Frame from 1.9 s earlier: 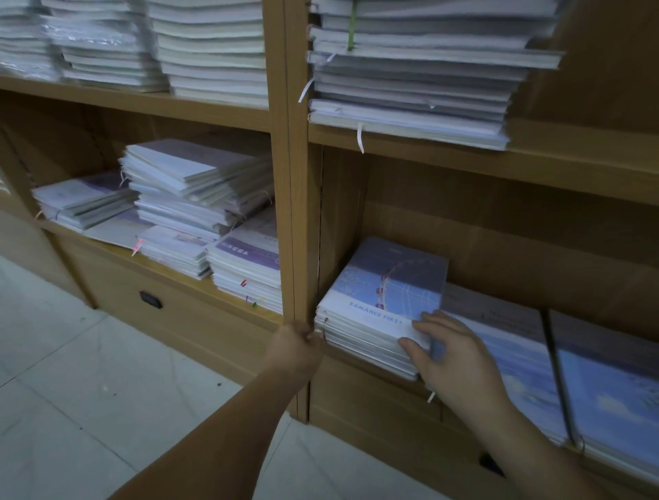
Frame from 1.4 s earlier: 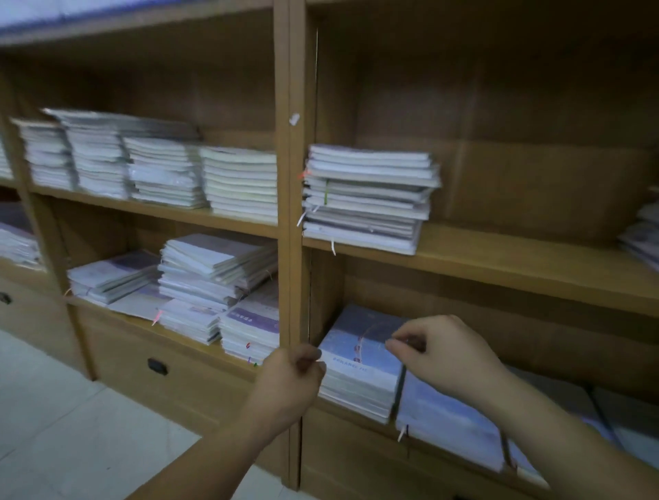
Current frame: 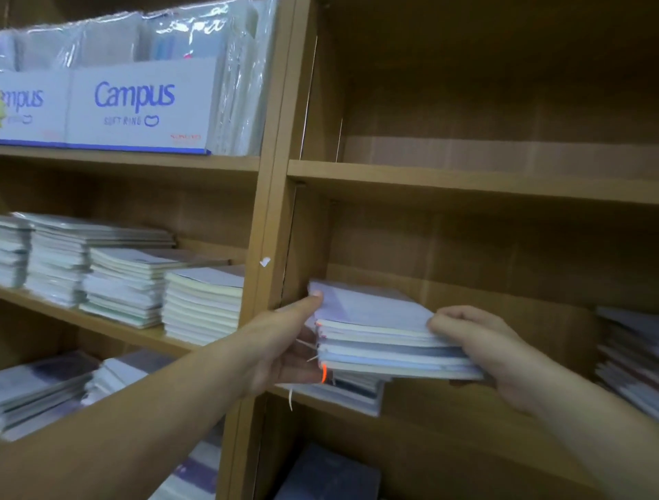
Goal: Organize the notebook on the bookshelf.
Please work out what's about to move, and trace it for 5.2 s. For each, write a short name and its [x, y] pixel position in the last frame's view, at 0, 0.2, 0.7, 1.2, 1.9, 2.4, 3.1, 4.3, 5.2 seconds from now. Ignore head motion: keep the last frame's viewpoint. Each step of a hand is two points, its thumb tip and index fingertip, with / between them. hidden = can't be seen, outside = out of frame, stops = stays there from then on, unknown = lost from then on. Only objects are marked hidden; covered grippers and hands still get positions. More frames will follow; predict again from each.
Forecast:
bunch of notebooks with white and purple Prose Poet cover: [383, 332] [386, 336] [482, 443] outside outside outside outside outside outside
left hand: [330, 300]/[325, 340] [342, 318]/[343, 325] outside/[410, 417] outside outside outside outside outside outside
right hand: [425, 324]/[429, 318] [437, 326]/[445, 303] [551, 498]/[584, 390] outside outside outside outside outside outside

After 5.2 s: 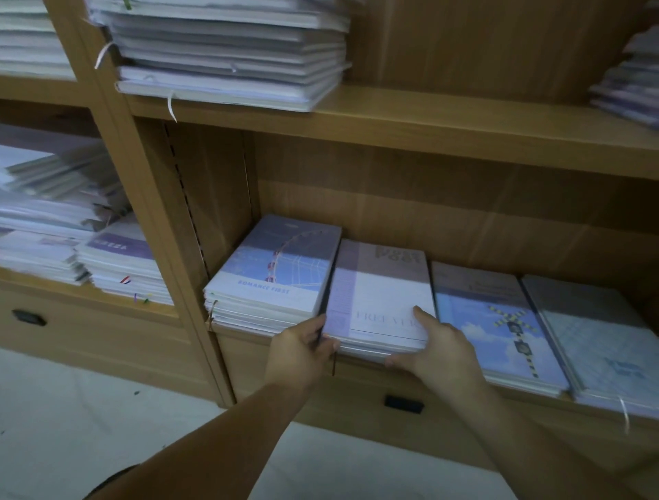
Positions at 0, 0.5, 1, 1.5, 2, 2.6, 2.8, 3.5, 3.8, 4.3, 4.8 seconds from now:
bunch of notebooks with white and purple Prose Poet cover: [379, 297] [381, 298] [382, 298] [381, 300] [383, 300] [383, 299] [382, 302] [384, 299] [383, 298] [385, 298] [376, 279]
left hand: [334, 342]/[335, 317] [330, 348]/[328, 348] [332, 343]/[330, 346] [333, 346]/[329, 348] [332, 345]/[327, 349] [330, 353]/[319, 362] [327, 350]/[317, 366] [331, 338]/[327, 348] [328, 332]/[317, 346] [325, 330]/[324, 342] [309, 323]/[324, 326]
right hand: [382, 357]/[417, 304] [402, 360]/[425, 313] [406, 355]/[428, 315] [405, 361]/[425, 321] [407, 357]/[427, 318] [407, 364]/[429, 320] [410, 365]/[427, 322] [408, 354]/[427, 322] [413, 351]/[429, 320] [417, 349]/[428, 322] [407, 330]/[418, 328]

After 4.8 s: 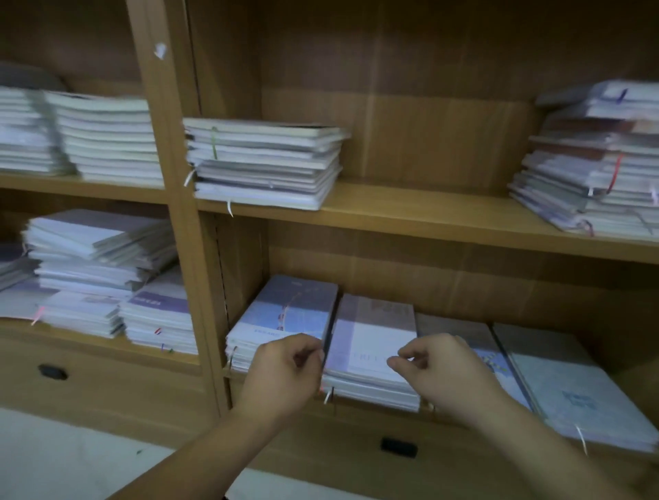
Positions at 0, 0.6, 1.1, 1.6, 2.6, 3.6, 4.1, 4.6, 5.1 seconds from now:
bunch of notebooks with pink cover: [266, 144] [266, 144] [273, 144] [292, 138] [444, 310] [513, 339] [507, 344] [507, 338] [477, 346]
left hand: [316, 353]/[327, 355] [193, 118]/[180, 102] [192, 119]/[188, 110] [217, 79]/[219, 110] [397, 344]/[378, 238] [473, 342]/[459, 302] [463, 360]/[455, 320] [465, 367]/[451, 313] [450, 345]/[441, 320]
right hand: [388, 356]/[397, 357] [334, 120]/[348, 117] [308, 125]/[319, 136] [325, 115]/[328, 129] [506, 343]/[523, 267] [543, 366]/[583, 321] [532, 381]/[565, 346] [541, 386]/[566, 338] [527, 360]/[524, 338]

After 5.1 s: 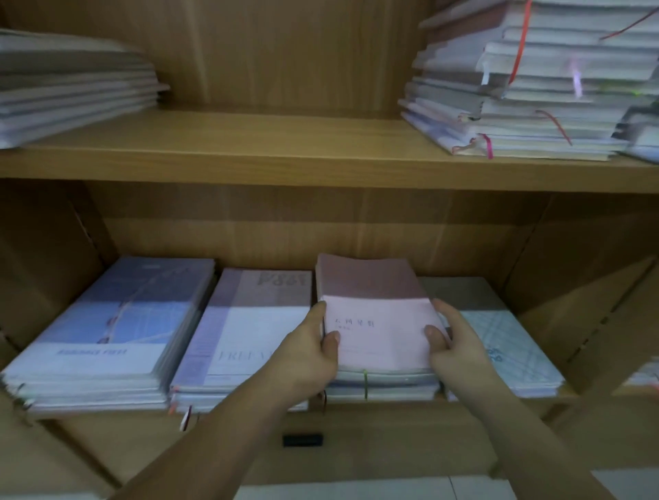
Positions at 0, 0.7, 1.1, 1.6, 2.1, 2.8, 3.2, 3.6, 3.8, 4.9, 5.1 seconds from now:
bunch of notebooks with pink cover: [376, 320] [361, 339] [352, 376] [353, 365] [352, 362] [359, 376] [378, 371] hidden hidden hidden hidden
bunch of notebooks with hot-air balloon cover: [70, 74] [70, 74] [70, 74] [70, 74] [70, 74] [70, 74] [70, 74] [70, 74] [70, 74] outside [17, 86]
left hand: [337, 330]/[330, 296] [320, 340]/[319, 352] [330, 391]/[331, 353] [341, 381]/[328, 337] [333, 377]/[329, 341] [332, 374]/[334, 359] [328, 372]/[329, 373] [321, 386]/[319, 391] [299, 408]/[303, 392] outside outside
right hand: [430, 329]/[427, 302] [418, 332]/[422, 318] [412, 397]/[423, 347] [404, 384]/[427, 336] [405, 385]/[431, 340] [426, 380]/[434, 350] [432, 374]/[437, 352] [427, 375]/[438, 351] [385, 397]/[406, 362] outside outside/[42, 10]

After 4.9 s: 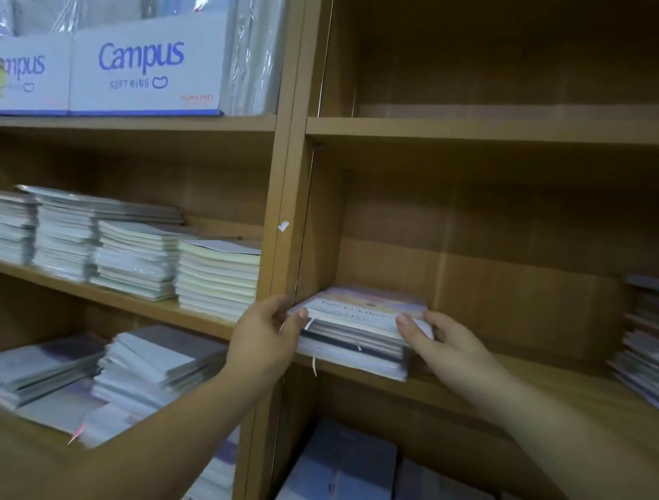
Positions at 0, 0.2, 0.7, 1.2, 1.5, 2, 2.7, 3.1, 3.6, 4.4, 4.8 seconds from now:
bunch of notebooks with hot-air balloon cover: [360, 320] [362, 320] [379, 324] [397, 337] [415, 352] outside outside outside outside outside outside
left hand: [301, 306]/[289, 289] [310, 306]/[306, 290] [317, 300]/[318, 310] [358, 314]/[338, 334] [376, 372]/[371, 361] outside outside outside outside outside outside
right hand: [400, 311]/[417, 307] [393, 310]/[416, 305] [426, 314]/[449, 317] [446, 347]/[452, 348] [484, 410]/[470, 368] outside outside outside outside outside outside

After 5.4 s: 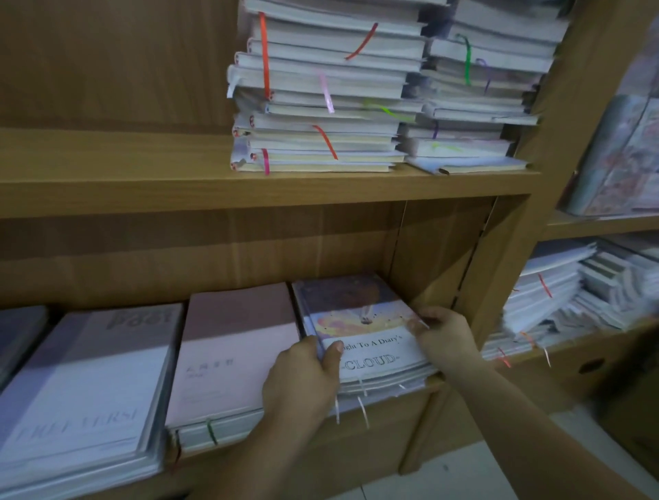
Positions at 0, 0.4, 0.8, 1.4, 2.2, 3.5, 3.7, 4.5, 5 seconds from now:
left hand: [337, 337]/[324, 359] [319, 406]/[321, 398] [339, 431]/[312, 369] [359, 428]/[306, 363] [350, 428]/[327, 377] [353, 386]/[335, 395] [345, 381]/[330, 405] [338, 372]/[327, 406] [338, 363]/[351, 361]
right hand: [410, 318]/[416, 311] [397, 350]/[428, 324] [396, 406]/[412, 350] [394, 397]/[416, 337] [389, 388]/[420, 332] [397, 377]/[420, 341] [398, 375]/[417, 343] [400, 356]/[414, 341] [403, 353]/[422, 341]

